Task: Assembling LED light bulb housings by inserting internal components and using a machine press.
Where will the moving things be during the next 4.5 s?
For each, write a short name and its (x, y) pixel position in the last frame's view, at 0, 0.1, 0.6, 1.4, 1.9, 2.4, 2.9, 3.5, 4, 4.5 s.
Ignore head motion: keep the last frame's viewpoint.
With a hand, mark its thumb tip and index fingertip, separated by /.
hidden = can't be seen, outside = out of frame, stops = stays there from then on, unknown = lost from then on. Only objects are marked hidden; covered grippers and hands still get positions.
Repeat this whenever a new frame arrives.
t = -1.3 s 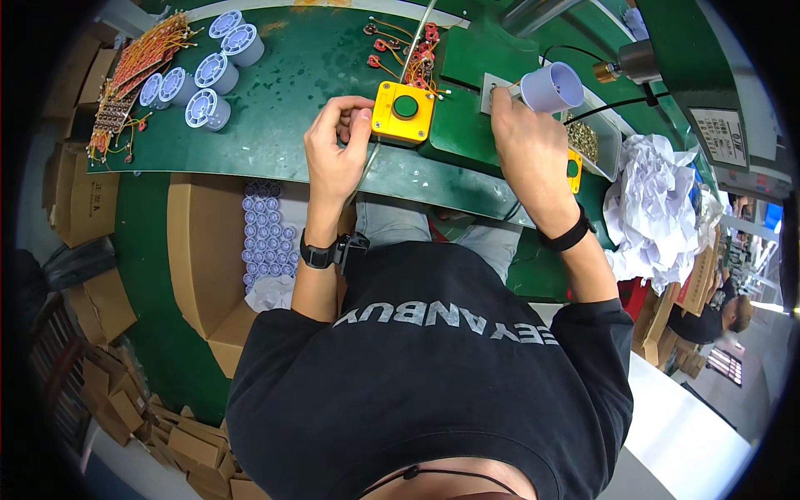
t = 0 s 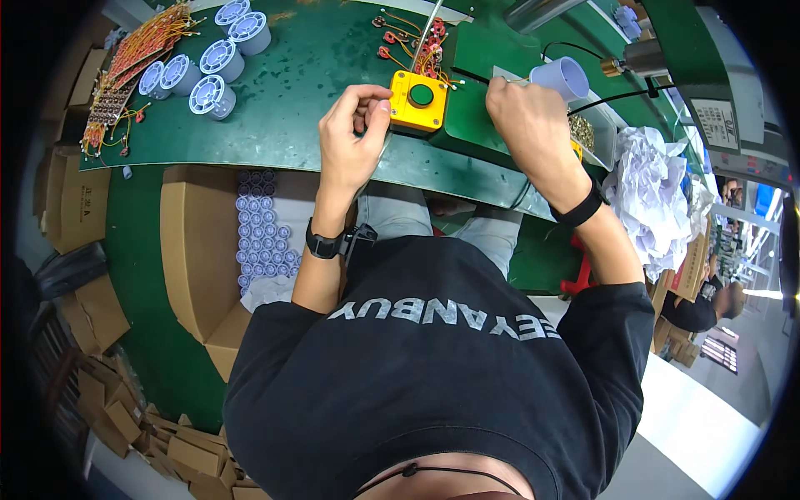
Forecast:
small brass rivet: hidden hidden hidden hidden hidden hidden (580, 125) (569, 106) (550, 78) (544, 79)
left hand: (385, 104)/(385, 96) (385, 103)/(385, 95) (384, 102)/(383, 95) (384, 102)/(383, 95) (381, 103)/(380, 98) (486, 213)/(492, 215) (484, 269)/(495, 269) (517, 211)/(523, 251) (319, 89)/(330, 105) (391, 109)/(389, 109)
right hand: (510, 101)/(509, 100) (509, 100)/(507, 100) (508, 97)/(508, 97) (508, 95)/(506, 98) (524, 120)/(527, 118) (579, 125)/(582, 122) (583, 124)/(585, 118) (630, 114)/(630, 100) (557, 74)/(565, 60) (550, 77)/(554, 70)

